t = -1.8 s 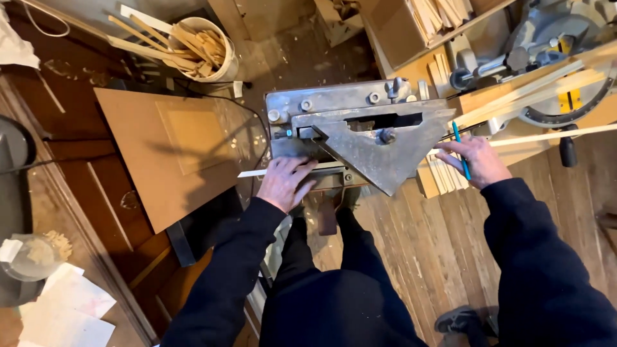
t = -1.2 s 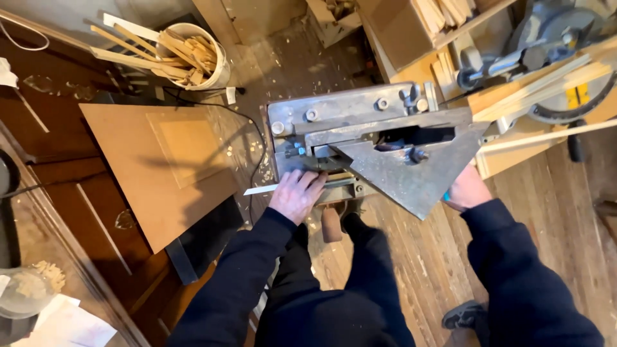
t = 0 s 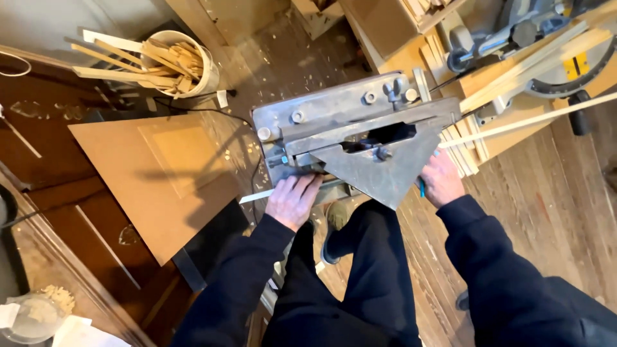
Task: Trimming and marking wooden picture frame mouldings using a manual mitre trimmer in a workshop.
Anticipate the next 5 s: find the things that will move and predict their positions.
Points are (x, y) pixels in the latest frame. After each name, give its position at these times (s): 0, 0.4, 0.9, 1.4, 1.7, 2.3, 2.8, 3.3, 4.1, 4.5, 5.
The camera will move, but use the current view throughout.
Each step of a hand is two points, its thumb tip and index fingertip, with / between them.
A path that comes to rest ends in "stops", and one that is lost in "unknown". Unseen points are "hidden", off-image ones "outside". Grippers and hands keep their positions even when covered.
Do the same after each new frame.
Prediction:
teal pencil: (421, 187) (420, 188) (423, 194) (416, 154) (419, 164) (449, 166) (465, 170) (450, 172) (450, 173) (418, 195) (430, 190)
long wooden moulding strip: (501, 129) (506, 129) (507, 132) (511, 119) (544, 122) (538, 124) (542, 124) (522, 123) (532, 119) (516, 131) (518, 127)
left hand: (311, 193)/(320, 176) (309, 193)/(320, 174) (310, 193)/(318, 177) (311, 208)/(317, 190) (318, 192)/(322, 178) (315, 187)/(320, 175) (314, 187)/(316, 178) (313, 185)/(312, 179) (316, 189)/(318, 180) stops
right hand: (413, 176)/(410, 166) (407, 177)/(407, 167) (422, 176)/(415, 165) (400, 165)/(398, 152) (400, 173)/(397, 160) (427, 171)/(430, 161) (459, 174)/(454, 167) (444, 175)/(439, 167) (444, 168)/(438, 162) (412, 193)/(404, 188) (426, 186)/(418, 175)

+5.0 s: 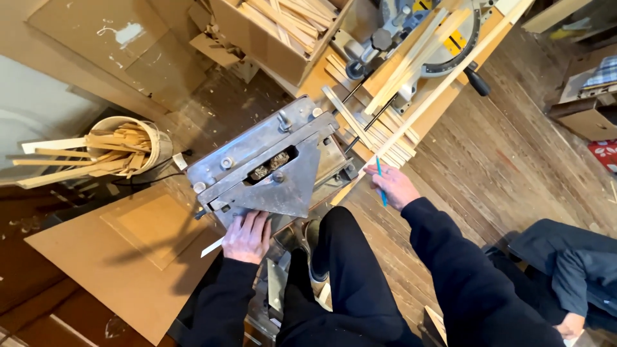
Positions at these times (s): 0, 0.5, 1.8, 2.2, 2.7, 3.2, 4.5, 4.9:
teal pencil: (381, 181) (364, 149) (366, 155) (373, 155) (369, 158) stops
left hand: (267, 220)/(265, 210) (266, 222)/(267, 207) (265, 228)/(268, 206) stops
right hand: (374, 179)/(366, 171) (353, 133)/(346, 141) (358, 135)/(350, 141) (368, 142)/(366, 138) (361, 143)/(352, 138) (349, 143)/(346, 135) (350, 144)/(348, 142) (346, 145)/(345, 142)

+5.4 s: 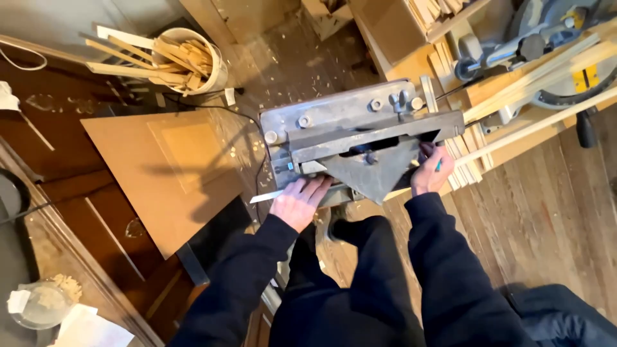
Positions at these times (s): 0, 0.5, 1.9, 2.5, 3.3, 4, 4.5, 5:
teal pencil: (440, 165) (439, 162) (446, 142) (449, 117) outside (547, 168) (514, 182) (576, 278)
short mitred moulding piece: (285, 193) (284, 192) (286, 207) (340, 286) (470, 151) (496, 163) (462, 152) (464, 203)
short mitred moulding piece: (428, 96) (428, 96) (428, 96) (436, 111) outside (548, 172) (500, 163) (549, 267)
left hand: (315, 197)/(328, 176) (315, 198)/(328, 178) (300, 214)/(308, 201) (343, 272)/(340, 260) (515, 217)/(537, 161) (514, 215)/(542, 159) (481, 206)/(493, 147) (496, 260)/(501, 200)
right hand: (439, 147)/(425, 143) (440, 146)/(437, 143) (432, 131)/(436, 121) (426, 124)/(440, 111) (540, 306)/(558, 325) (461, 191)/(483, 157) (437, 195)/(461, 162) (490, 273)/(524, 252)

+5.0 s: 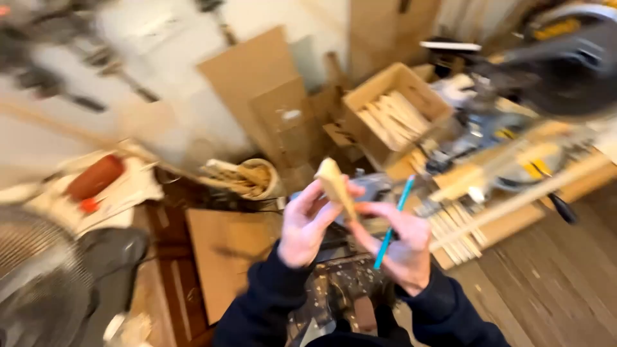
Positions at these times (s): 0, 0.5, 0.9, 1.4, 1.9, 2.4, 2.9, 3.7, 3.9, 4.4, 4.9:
teal pencil: (393, 223) (484, 285) (497, 265) (483, 230) (477, 212) (496, 227) (496, 230) (597, 280) outside outside outside
long wooden moulding strip: (521, 199) (521, 199) (521, 199) (521, 199) (533, 150) (545, 160) (561, 149) outside outside outside outside
short mitred moulding piece: (333, 188) (444, 254) (411, 212) (405, 209) (409, 208) (408, 230) (440, 196) hidden hidden hidden hidden
short mitred moulding piece: (344, 198) (459, 283) (475, 255) (476, 215) (478, 193) (492, 214) (496, 213) (613, 259) outside (574, 259) (583, 309)
left hand: (338, 207)/(344, 182) (443, 272)/(441, 265) (410, 224)/(405, 218) (407, 219)/(396, 208) (411, 219)/(402, 210) (403, 224)/(400, 218) (446, 247)/(440, 231) (508, 246)/(526, 253) (506, 251)/(529, 251) (505, 247)/(522, 250) (493, 247)/(507, 249)
right hand: (351, 224)/(359, 207) (458, 288)/(460, 279) (475, 265)/(476, 255) (464, 226)/(470, 223) (464, 197)/(469, 206) (477, 215)/(482, 220) (482, 219)/(486, 221) (570, 262)/(565, 266) (611, 301)/outside (564, 291)/(560, 275) (577, 327)/(572, 295)

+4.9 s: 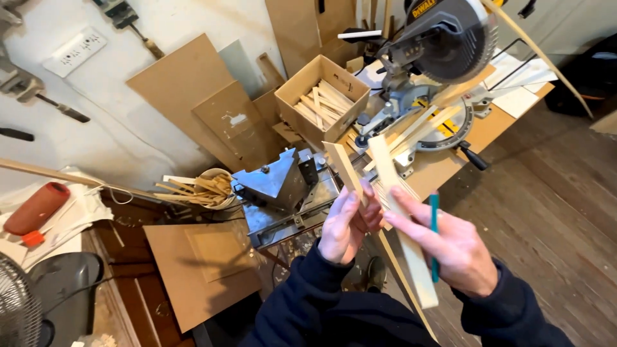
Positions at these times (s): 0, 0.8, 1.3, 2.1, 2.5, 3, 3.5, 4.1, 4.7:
teal pencil: (435, 237) (394, 254) (391, 289) (392, 301) (390, 303) (388, 303) (389, 304) (392, 311) (395, 310)
long wooden moulding strip: (381, 239) (344, 235) (334, 256) (331, 280) (330, 283) (328, 286) (325, 293) (309, 289) (313, 295)
short mitred moulding piece: (403, 222) (331, 217) (326, 246) (328, 276) (328, 279) (326, 282) (324, 289) (323, 302) (328, 309)
left hand: (352, 193)/(367, 194) (326, 227)/(336, 215) (327, 255)/(340, 252) (332, 286)/(307, 219) (326, 293)/(308, 219) (328, 298)/(327, 240) (329, 307)/(325, 272) (304, 305)/(322, 293) (345, 333)/(331, 295)
right hand: (410, 240)/(390, 211) (341, 249)/(357, 244) (335, 274)/(351, 266) (328, 297)/(353, 278) (326, 297)/(351, 281) (324, 296)/(349, 278) (329, 297)/(349, 284) (331, 309)/(346, 295) (339, 320)/(351, 298)

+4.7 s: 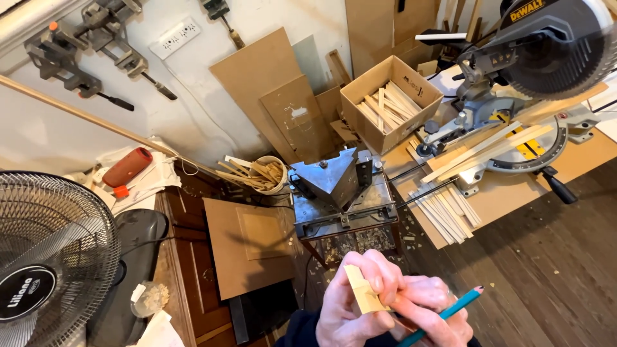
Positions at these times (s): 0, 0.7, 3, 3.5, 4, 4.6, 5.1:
teal pencil: (441, 316) (436, 319) hidden (520, 247) (470, 282) (465, 302) (464, 278)
long wooden moulding strip: (360, 281) (354, 275) hidden (466, 320) (421, 311) (428, 328) (427, 327)
short mitred moulding piece: (371, 299) (364, 294) hidden (440, 284) (397, 276) (396, 297) (392, 296)
left hand: (389, 323)/(377, 286) (371, 313)/(376, 266) unknown
right hand: (379, 314)/(395, 294) (370, 308)/(392, 294) (510, 252)/(501, 226) (455, 287)/(450, 248) (401, 288)/(407, 271) (397, 297)/(397, 278) (396, 300)/(393, 266)

